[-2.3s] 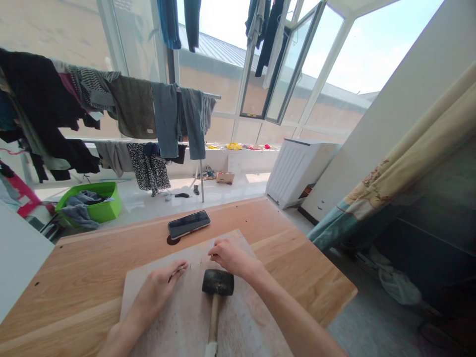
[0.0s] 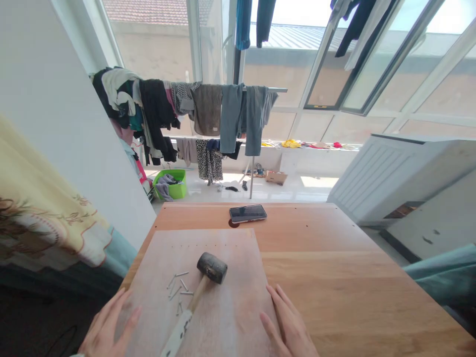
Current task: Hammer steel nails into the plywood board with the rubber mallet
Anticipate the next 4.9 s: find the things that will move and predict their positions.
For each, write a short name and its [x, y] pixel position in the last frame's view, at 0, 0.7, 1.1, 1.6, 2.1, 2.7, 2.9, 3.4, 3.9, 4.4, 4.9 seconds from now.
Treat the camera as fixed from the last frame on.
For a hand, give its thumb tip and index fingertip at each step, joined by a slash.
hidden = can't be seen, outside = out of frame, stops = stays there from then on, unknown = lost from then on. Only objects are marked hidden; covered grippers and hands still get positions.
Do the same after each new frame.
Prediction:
plywood board: [197, 293] [257, 296] [259, 289] stops
black rubber mallet: [204, 283] [204, 283] [275, 294] [325, 293] [320, 294] [323, 293] [324, 292] [322, 293] [326, 290] [320, 293] [320, 268]
steel nail: hidden hidden hidden [271, 273] [283, 253] [284, 251] [282, 245] [284, 244] [286, 246] [295, 251] [295, 248]
right hand: [266, 317]/[266, 289] [329, 319]/[325, 309] [267, 309]/[276, 323] [323, 309]/[321, 303] [322, 307]/[316, 290] [324, 304]/[323, 286] [326, 304]/[323, 285] [325, 308]/[322, 288] [333, 302]/[326, 280] [320, 305]/[311, 290] [319, 271]/[308, 263]

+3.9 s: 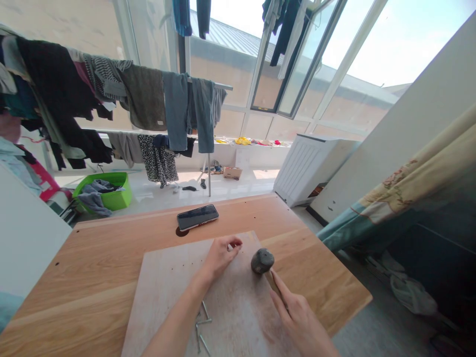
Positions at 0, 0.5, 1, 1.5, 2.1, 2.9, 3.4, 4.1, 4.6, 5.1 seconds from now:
black rubber mallet: [269, 279] [265, 283] [262, 261] [264, 272] [265, 276] [264, 276] [257, 265] [257, 284] stops
steel nail: [234, 247] [242, 249] [243, 246] [243, 249] hidden hidden hidden [250, 247] stops
steel nail: hidden hidden hidden hidden [209, 309] [231, 253] [232, 249] [241, 249] stops
steel nail: hidden hidden hidden hidden hidden hidden hidden hidden [224, 259] [218, 251]
left hand: [239, 247]/[243, 247] [242, 252]/[247, 252] [241, 252]/[247, 249] [244, 254]/[247, 246] [200, 307]/[204, 316] [232, 255]/[238, 253] [230, 254]/[238, 245] [215, 303]/[221, 295] [223, 271]/[230, 265] [221, 255]/[225, 253]
right hand: [274, 289]/[269, 268] [264, 297]/[258, 281] [260, 267]/[253, 258] [262, 278]/[257, 266] [256, 285]/[255, 273] [255, 286]/[258, 270] [253, 276]/[248, 264] [256, 300]/[251, 285] [255, 303]/[253, 286] [256, 305]/[254, 287]

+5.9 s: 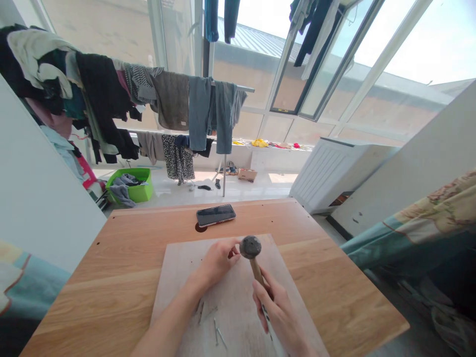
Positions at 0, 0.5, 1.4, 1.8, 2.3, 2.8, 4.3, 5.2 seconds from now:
black rubber mallet: [256, 270] [258, 284] [258, 286] [259, 286] [257, 280] [242, 274] [260, 292] hidden
left hand: [235, 256]/[244, 249] [224, 287]/[227, 282] [227, 255]/[231, 255] [226, 257]/[233, 257] [227, 258]/[233, 251] [225, 260]/[234, 247] [210, 259]/[216, 262] [215, 257]/[221, 252]
right hand: [254, 280]/[248, 267] [256, 301]/[253, 284] [256, 301]/[253, 286] [257, 301]/[253, 287] [255, 292]/[249, 279] [237, 284]/[234, 271] [257, 307]/[253, 296] unknown

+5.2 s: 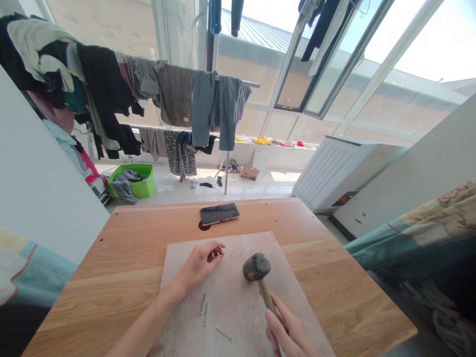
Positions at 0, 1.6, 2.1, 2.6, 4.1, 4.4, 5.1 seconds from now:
black rubber mallet: hidden [254, 293] [253, 289] [253, 284] hidden hidden [244, 286]
steel nail: [224, 334] hidden [210, 256] [210, 255] [212, 259] stops
steel nail: [202, 303] [202, 303] [202, 303] [202, 303] hidden [205, 278] [200, 257]
left hand: [220, 256]/[225, 251] [229, 326]/[231, 330] [212, 260]/[216, 260] [211, 258]/[214, 256] [205, 317]/[213, 313] [199, 281]/[210, 281] [201, 260]/[205, 260]

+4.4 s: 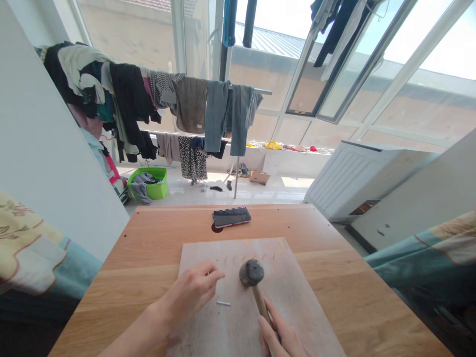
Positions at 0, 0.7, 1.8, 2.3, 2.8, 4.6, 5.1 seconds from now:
plywood board: [241, 298] [241, 298] [241, 298] [241, 298] [241, 298] [311, 301] [322, 300]
black rubber mallet: hidden [254, 291] hidden hidden [244, 287] [348, 291] [348, 291]
steel nail: [219, 278] [214, 258] [217, 261] stops
steel nail: [223, 303] [223, 303] [225, 306] [198, 262] [202, 260] [292, 254] [292, 254]
left hand: [213, 281]/[224, 281] [214, 261]/[219, 261] [228, 317]/[231, 317] [207, 258]/[211, 257] [205, 261]/[210, 256] outside/[280, 316] [295, 330]/[292, 303]

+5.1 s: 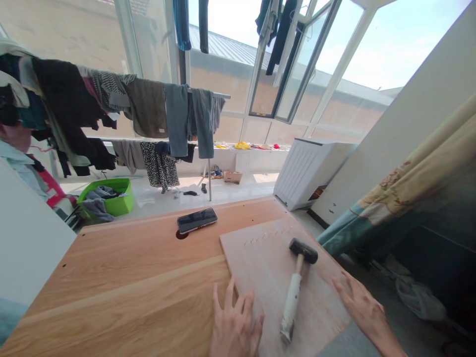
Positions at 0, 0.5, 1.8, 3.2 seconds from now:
plywood board: [283, 281] [224, 293] [222, 290] [170, 316]
right hand: [337, 285]/[334, 273] [286, 272]/[282, 263] [228, 243]/[228, 253] [243, 291]/[238, 277]

